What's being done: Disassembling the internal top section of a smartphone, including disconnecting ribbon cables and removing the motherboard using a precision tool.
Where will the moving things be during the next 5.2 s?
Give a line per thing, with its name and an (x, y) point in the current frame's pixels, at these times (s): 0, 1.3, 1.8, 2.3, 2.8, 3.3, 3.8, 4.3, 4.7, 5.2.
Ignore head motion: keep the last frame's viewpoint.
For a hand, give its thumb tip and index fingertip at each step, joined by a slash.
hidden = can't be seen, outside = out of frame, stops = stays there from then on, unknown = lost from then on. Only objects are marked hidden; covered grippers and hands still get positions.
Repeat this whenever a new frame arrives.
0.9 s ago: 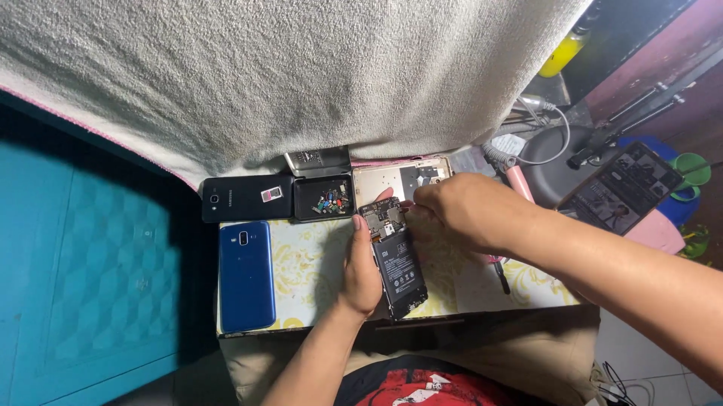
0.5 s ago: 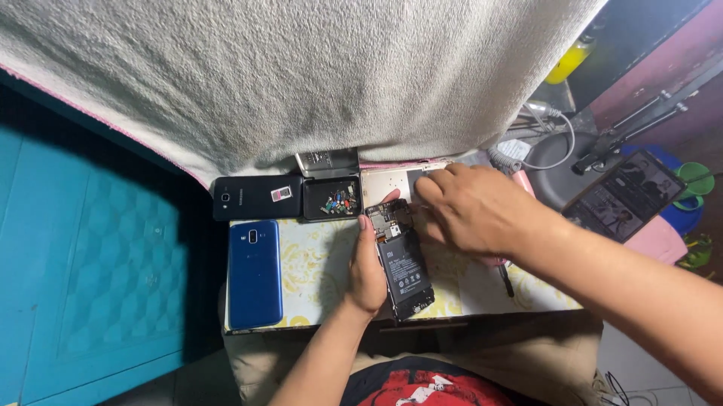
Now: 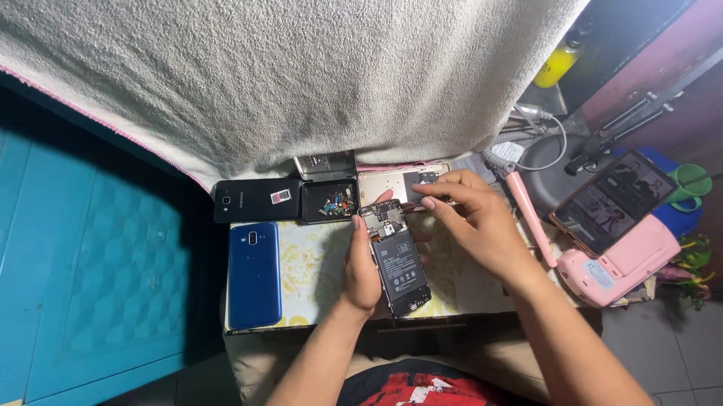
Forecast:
right hand: (425, 202)/(417, 187) (433, 197)/(445, 178) (437, 197)/(446, 181) (432, 200)/(441, 192) (434, 197)/(437, 186) (432, 199)/(437, 184) (433, 199)/(438, 180) (438, 197)/(446, 173) (436, 197)/(442, 177) (441, 196)/(448, 169)

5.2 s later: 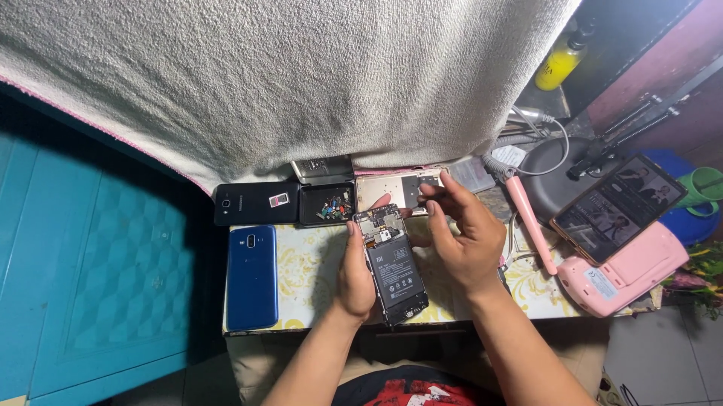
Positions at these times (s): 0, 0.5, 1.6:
right hand: (435, 203)/(442, 176) (436, 208)/(439, 184) (400, 222)/(401, 210)

